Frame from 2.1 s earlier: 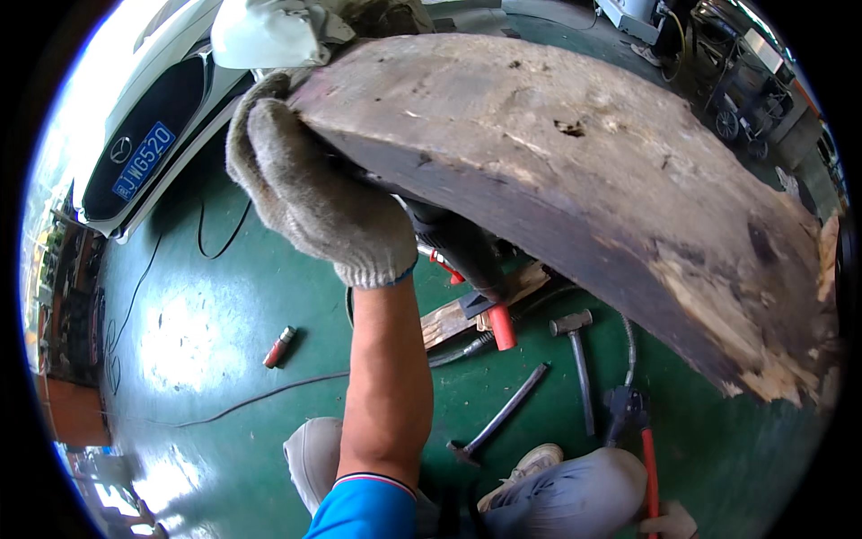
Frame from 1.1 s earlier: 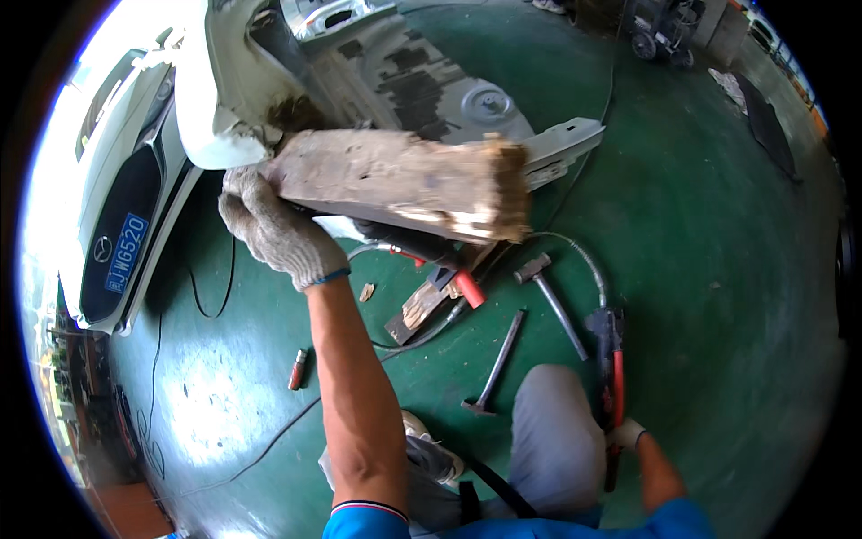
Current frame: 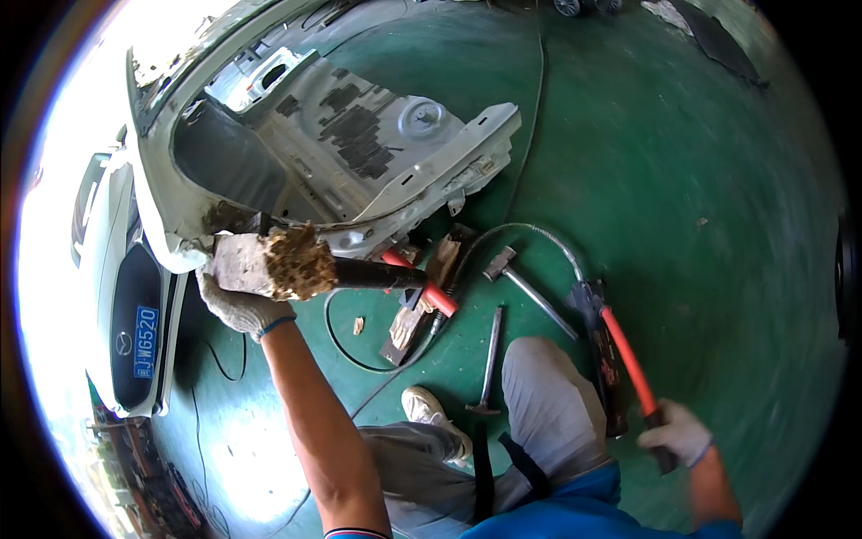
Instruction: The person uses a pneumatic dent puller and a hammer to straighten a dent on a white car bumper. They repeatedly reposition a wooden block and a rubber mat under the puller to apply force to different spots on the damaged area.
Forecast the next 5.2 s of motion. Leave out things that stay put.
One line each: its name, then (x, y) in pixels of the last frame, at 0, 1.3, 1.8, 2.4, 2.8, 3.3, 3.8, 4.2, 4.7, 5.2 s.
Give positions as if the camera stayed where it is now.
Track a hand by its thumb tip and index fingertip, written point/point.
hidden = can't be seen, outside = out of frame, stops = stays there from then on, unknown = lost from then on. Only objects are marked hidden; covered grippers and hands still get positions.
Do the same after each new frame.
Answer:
splintered wooden block: (269, 263) (262, 261) (265, 255) (274, 250) (270, 252) (264, 250) (258, 248) stops
left hand: (205, 274)/(214, 246) (201, 274)/(213, 240) (201, 273)/(211, 243) (204, 271)/(214, 235) (202, 266)/(213, 232) (206, 267)/(215, 226) (199, 266)/(213, 229) stops
right hand: (643, 441)/(645, 416) (646, 444)/(642, 425) (654, 440)/(651, 430) (650, 445)/(646, 430) (618, 454)/(624, 445) (613, 447)/(618, 441) (619, 448)/(622, 443) (641, 456)/(640, 440) (632, 451)/(637, 440) (618, 447)/(624, 438)

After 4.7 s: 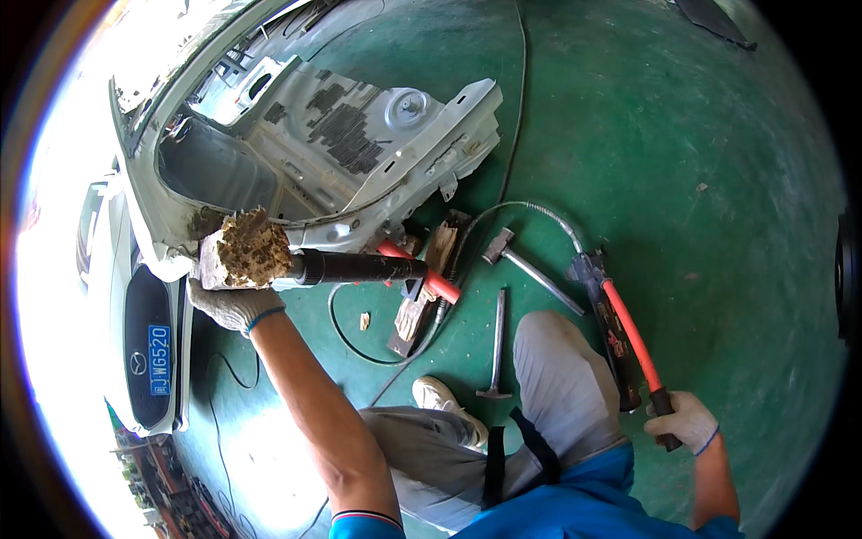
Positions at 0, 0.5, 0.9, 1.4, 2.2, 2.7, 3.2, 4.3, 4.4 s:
splintered wooden block: (244, 253) (241, 250) (235, 251) (222, 253) (239, 252) (238, 282) (222, 288) (222, 300) (217, 306)
small sledgehammer with metal handle: (529, 269) (529, 269) (529, 269) (526, 264) (482, 304) (456, 298) (462, 329) (439, 298) (435, 299)
left hand: (193, 276)/(201, 241) (187, 280)/(198, 243) (191, 274)/(199, 236) (189, 265)/(194, 232) (192, 263)/(198, 224) (216, 255)/(207, 233) (217, 249)/(199, 235) (189, 271)/(190, 247) (198, 265)/(195, 246)
right hand: (648, 430)/(653, 418) (635, 427)/(641, 417) (638, 430)/(645, 415) (552, 286)/(552, 277) (478, 329)/(492, 327) (466, 324)/(474, 328) (465, 358)/(474, 353) (446, 321)/(451, 319) (445, 321)/(451, 320)

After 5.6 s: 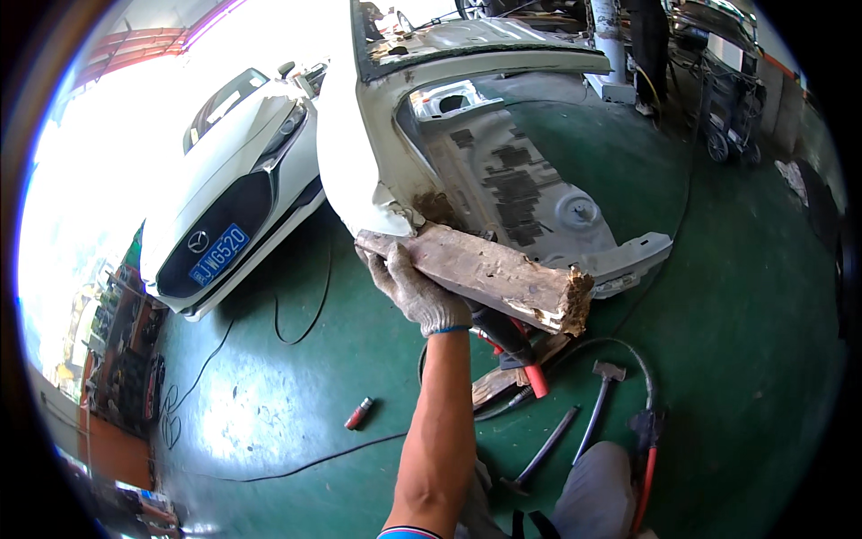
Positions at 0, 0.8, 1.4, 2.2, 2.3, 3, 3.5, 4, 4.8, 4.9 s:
splintered wooden block: (478, 274) (477, 272) (474, 272) (473, 271) (473, 274) (483, 261) (481, 272) (496, 262) (475, 267) (490, 265)
black hydraulic ram: (498, 330) (498, 330) (498, 330) (498, 330) (496, 338) (501, 347) (499, 364) (494, 361) (485, 354) (497, 348)
hydraulic hand pump with red lever: (646, 465) (644, 465) (645, 467) (643, 469) (640, 470) (641, 473) (645, 452) (650, 445) (640, 470) (640, 470)
left hand: (395, 249)/(374, 240) (393, 246)/(372, 238) (388, 245)/(375, 238) (390, 248)/(380, 236) (396, 246)/(379, 236) (416, 253)/(405, 252) (419, 262)/(395, 267) (436, 251)/(409, 265) (403, 257)/(388, 256) (408, 255)/(405, 252)
right hand: (625, 534)/(626, 532) outside outside outside outside outside/(610, 536) (623, 526)/(625, 519) (635, 488)/(636, 484) (645, 492)/(657, 479) (635, 456)/(647, 442)

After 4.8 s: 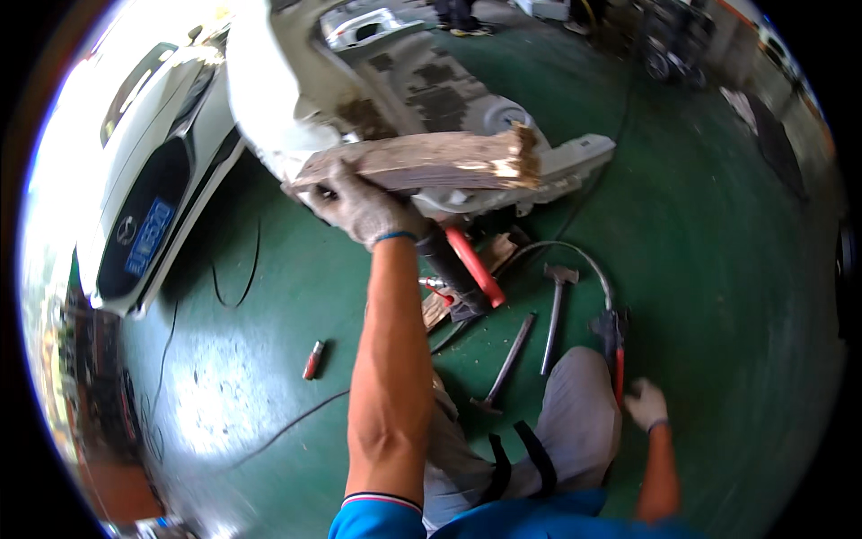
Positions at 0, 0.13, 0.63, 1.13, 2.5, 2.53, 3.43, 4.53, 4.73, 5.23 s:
splintered wooden block: (420, 162) (436, 158) (431, 153) (429, 154) (372, 144) (372, 145) (401, 187) (395, 192) (422, 208) (429, 214)
black hydraulic ram: (442, 259) (456, 250) (457, 244) (424, 242) (476, 237) (476, 237) (473, 256) (480, 249) (499, 264) (500, 284)
left hand: (338, 159)/(323, 165) (344, 155)/(340, 155) (343, 147)/(339, 153) (341, 149)/(358, 135) (338, 143)/(342, 130) (338, 143)/(344, 130) (331, 170)/(354, 146) (360, 168)/(377, 145) (356, 176)/(377, 154) (357, 179)/(370, 158)
right hand: (627, 400)/(637, 385) (613, 361)/(623, 346) (504, 330)/(512, 312) (468, 303)/(479, 277) (632, 320)/(631, 315) (631, 320)/(631, 314) (632, 327)/(630, 310) stops

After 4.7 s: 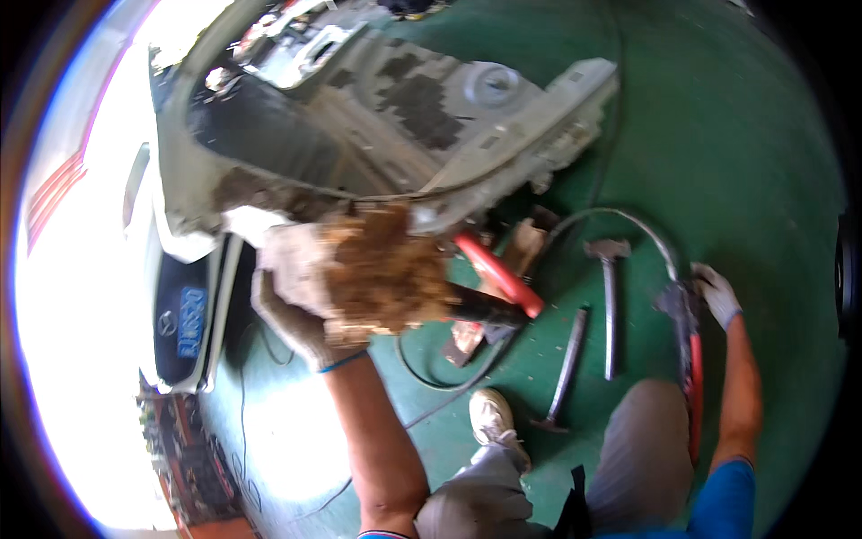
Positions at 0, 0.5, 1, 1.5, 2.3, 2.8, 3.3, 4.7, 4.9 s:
splintered wooden block: (357, 269) (372, 271) (315, 340) (294, 360) (267, 349) (269, 350) (301, 368) (359, 204) (352, 201)
black hydraulic ram: (474, 306) (488, 326) (410, 305) (413, 313) (413, 312) (411, 312) (400, 317) (406, 264) (407, 261)
left hand: (262, 272)/(279, 233) (270, 272)/(284, 235) (276, 310)/(284, 277) (267, 301)/(279, 269) (274, 305)/(289, 279) (270, 305)/(289, 279) (261, 318)/(275, 289) (239, 255)/(258, 236) (239, 255)/(253, 246)
right hand: (699, 281)/(694, 266) (699, 282)/(693, 266) (687, 267)/(695, 280) (607, 240)/(599, 249) (549, 249)/(538, 263) (538, 245)/(533, 253) (473, 327)/(479, 306) (483, 288)/(479, 260) (482, 290)/(479, 262)

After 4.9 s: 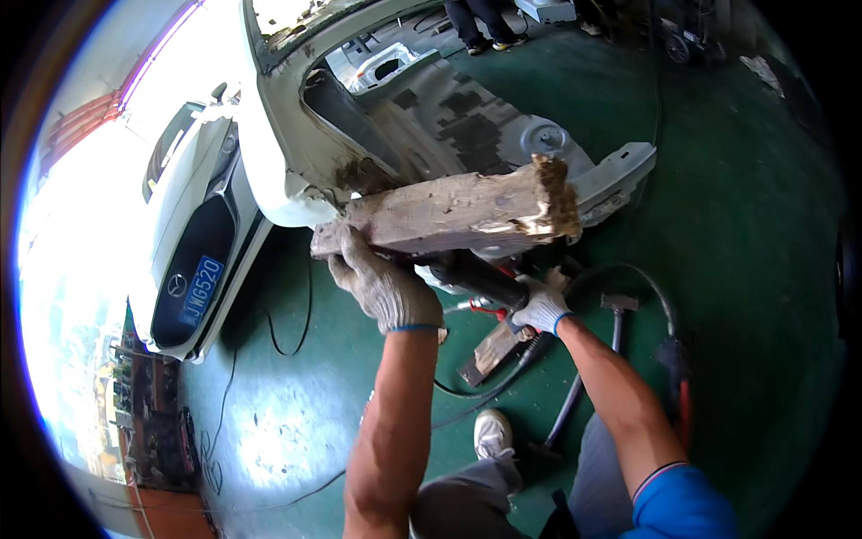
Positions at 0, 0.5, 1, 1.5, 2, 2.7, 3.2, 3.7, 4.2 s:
splintered wooden block: (451, 213) (431, 196) (455, 183) (444, 195) (443, 197) (463, 211) (465, 196) (423, 185) (335, 218)
black hydraulic ram: (469, 275) (477, 275) (492, 267) (476, 280) (474, 276) (483, 275) (476, 263) (477, 266) (466, 269)
left hand: (341, 230)/(342, 227) (341, 226)/(337, 218) (354, 207)/(357, 194) (342, 224)/(329, 246) (342, 219)/(342, 219) (341, 233)/(337, 243) (335, 224)/(347, 224) (335, 220)/(343, 204) (349, 209)/(334, 193)
right hand: (515, 316)/(516, 291) (704, 346)/(713, 341) (696, 328)/(692, 329) (694, 345)/(699, 346) (526, 323)/(549, 283) (521, 304)/(521, 279) (603, 301)/(611, 277) (672, 432)/(671, 434) (674, 479)/(676, 469)

